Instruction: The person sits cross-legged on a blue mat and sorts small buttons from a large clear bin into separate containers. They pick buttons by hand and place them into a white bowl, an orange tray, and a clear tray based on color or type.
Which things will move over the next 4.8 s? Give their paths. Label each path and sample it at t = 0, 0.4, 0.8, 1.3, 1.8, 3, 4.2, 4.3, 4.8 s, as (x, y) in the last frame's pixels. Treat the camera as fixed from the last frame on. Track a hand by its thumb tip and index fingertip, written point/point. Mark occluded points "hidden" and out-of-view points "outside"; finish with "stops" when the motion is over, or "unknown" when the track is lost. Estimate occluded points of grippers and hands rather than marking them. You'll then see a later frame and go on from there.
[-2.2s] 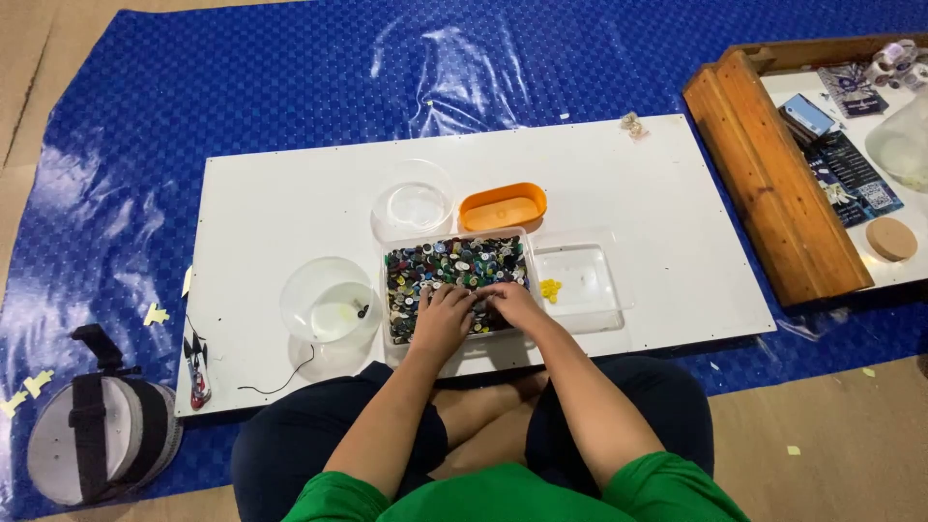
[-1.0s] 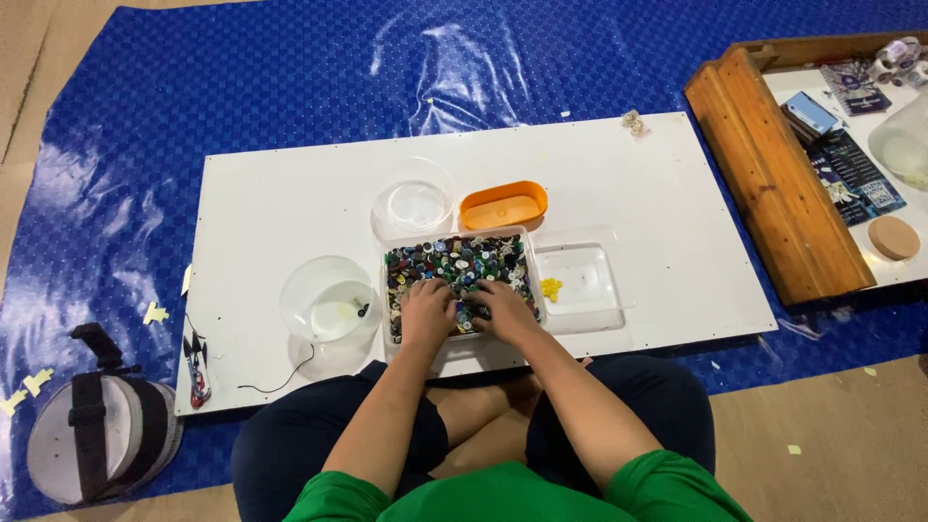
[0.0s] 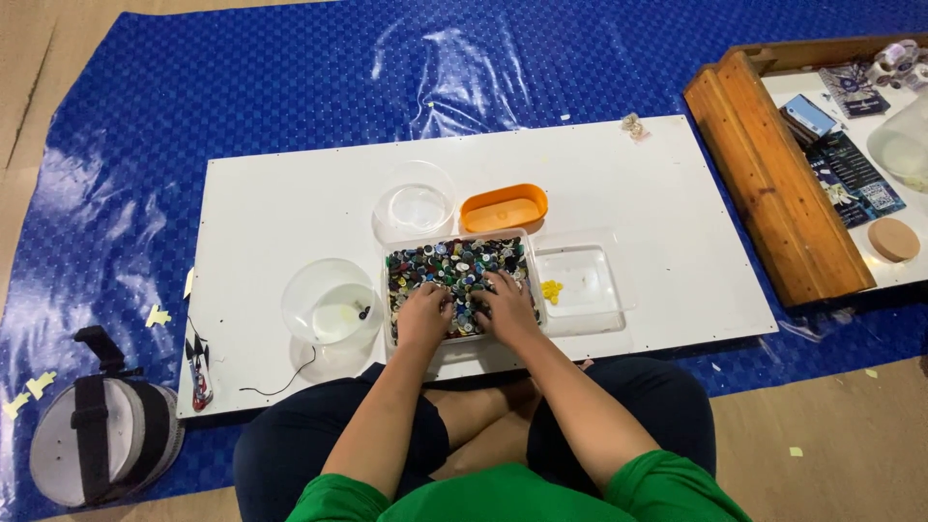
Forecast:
small black button: hidden (421, 277) (365, 273) hidden hidden hidden hidden hidden hidden
small yellow button: hidden (447, 309) (447, 309) (447, 309) (447, 309) (534, 274) hidden hidden hidden
left hand: (448, 304)/(447, 302) (419, 282)/(418, 277) (367, 276)/(360, 279) (347, 290)/(345, 293) (368, 274)/(359, 280) (445, 314)/(448, 305) (441, 308)/(437, 291) (441, 307)/(438, 295) (452, 311)/(458, 298)
right hand: (479, 315)/(474, 296) (482, 310)/(478, 297) (481, 309)/(478, 298) (481, 307)/(476, 296) (480, 308)/(478, 303) (531, 277)/(530, 275) (559, 277)/(554, 271) (550, 275)/(543, 267) (473, 329)/(459, 310)

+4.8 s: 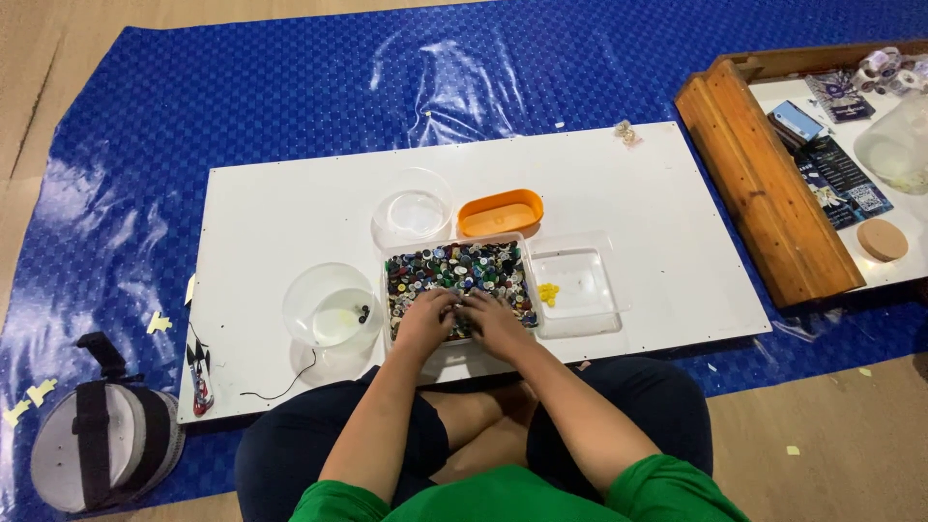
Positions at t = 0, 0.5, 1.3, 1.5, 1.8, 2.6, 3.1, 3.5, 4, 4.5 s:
small yellow button: hidden hidden hidden hidden hidden hidden hidden hidden (514, 285) (556, 290)
left hand: (450, 314)/(457, 301) (442, 308)/(424, 288) (433, 302)/(430, 292) (424, 308)/(428, 295) (441, 310)/(445, 304) (457, 315)/(451, 296) (461, 319)/(454, 296) (463, 329)/(455, 297) (445, 318)/(453, 308) (449, 317)/(449, 305)
right hand: (471, 332)/(457, 314) (473, 323)/(470, 299) (474, 324)/(471, 299) (475, 324)/(472, 299) (475, 325)/(472, 300) (474, 313)/(468, 304) (465, 320)/(464, 311) (478, 307)/(477, 304) (512, 285)/(512, 286) (556, 290)/(560, 290)

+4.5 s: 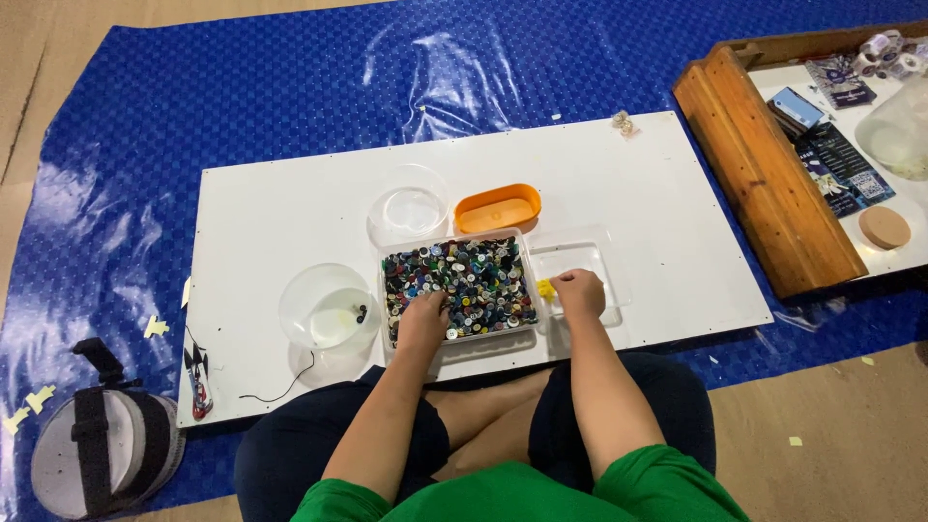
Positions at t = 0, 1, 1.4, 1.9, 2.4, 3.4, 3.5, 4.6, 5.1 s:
left hand: (445, 311)/(445, 299) (456, 314)/(449, 296) (464, 324)/(454, 288) (461, 323)/(446, 291) (451, 320)/(450, 308) (454, 312)/(457, 299) (458, 315)/(462, 301) (469, 320)/(470, 302) (461, 314)/(456, 310)
right hand: (552, 282)/(557, 282) (560, 275)/(556, 278) (509, 285)/(498, 277) (469, 318)/(471, 281) (469, 319)/(460, 301) (491, 296)/(480, 280) (493, 293)/(481, 279) (483, 298)/(477, 286) (473, 314)/(460, 276)

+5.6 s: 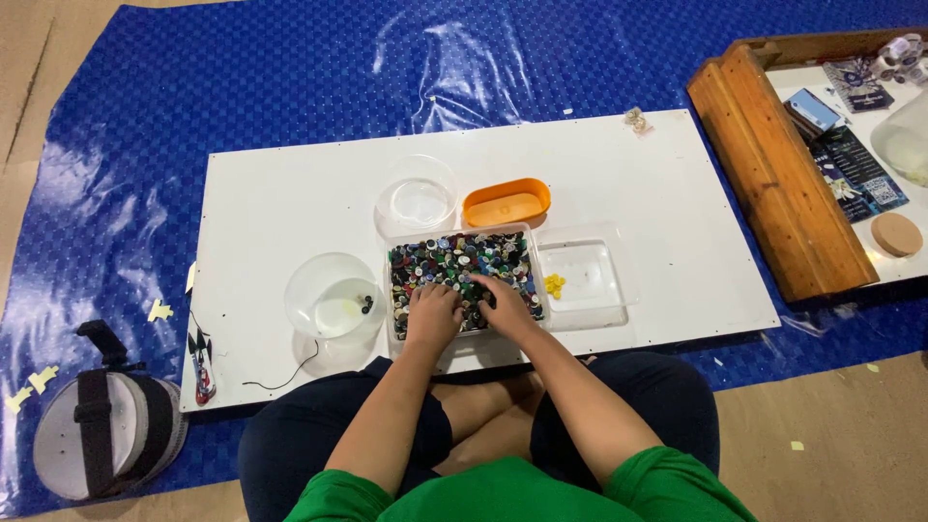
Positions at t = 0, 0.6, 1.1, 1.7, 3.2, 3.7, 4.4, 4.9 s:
left hand: (461, 310)/(456, 304) (371, 267)/(364, 265) (356, 298)/(353, 297) (394, 263)/(391, 270) (432, 303)/(448, 289) (445, 313)/(447, 295) (453, 312)/(456, 300) (458, 313)/(457, 291)
right hand: (479, 300)/(468, 272) (481, 302)/(472, 278) (479, 305)/(472, 282) (482, 310)/(473, 295) (458, 325)/(457, 312) (463, 319)/(463, 314) (483, 289)/(476, 290) (481, 289)/(482, 287)

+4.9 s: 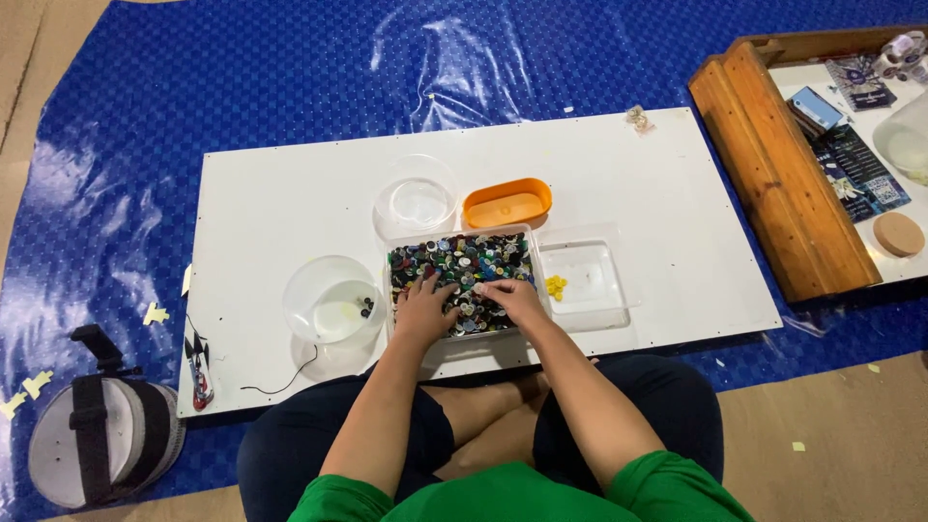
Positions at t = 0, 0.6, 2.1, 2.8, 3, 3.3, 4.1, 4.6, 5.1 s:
left hand: (458, 311)/(457, 288) (462, 323)/(461, 300) (463, 298)/(456, 275) (454, 301)/(458, 281) (451, 300)/(459, 281) (457, 300)/(457, 273) (445, 293)/(445, 288) stops
right hand: (481, 286)/(483, 284) (474, 293)/(477, 291) (507, 211)/(503, 220) (492, 263)/(493, 243) (482, 282)/(488, 255) (470, 300)/(473, 275) (495, 274)/(483, 269) (477, 293)/(467, 286) (461, 306)/(456, 295)

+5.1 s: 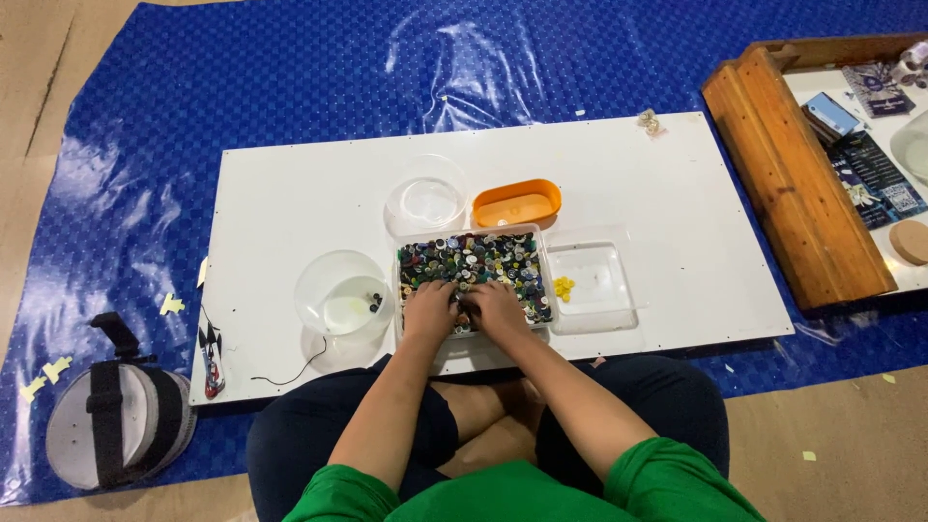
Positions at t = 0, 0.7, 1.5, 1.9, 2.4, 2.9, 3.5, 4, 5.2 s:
small yellow button: hidden hidden (509, 269) (574, 264) (571, 269) hidden hidden hidden hidden
right hand: (469, 311)/(463, 300) (478, 291)/(473, 290) (511, 272)/(510, 270) (573, 267)/(575, 266) (571, 269)/(571, 266) (518, 282)/(514, 282) (490, 305)/(492, 282) (488, 303)/(487, 297) (480, 300)/(486, 301)

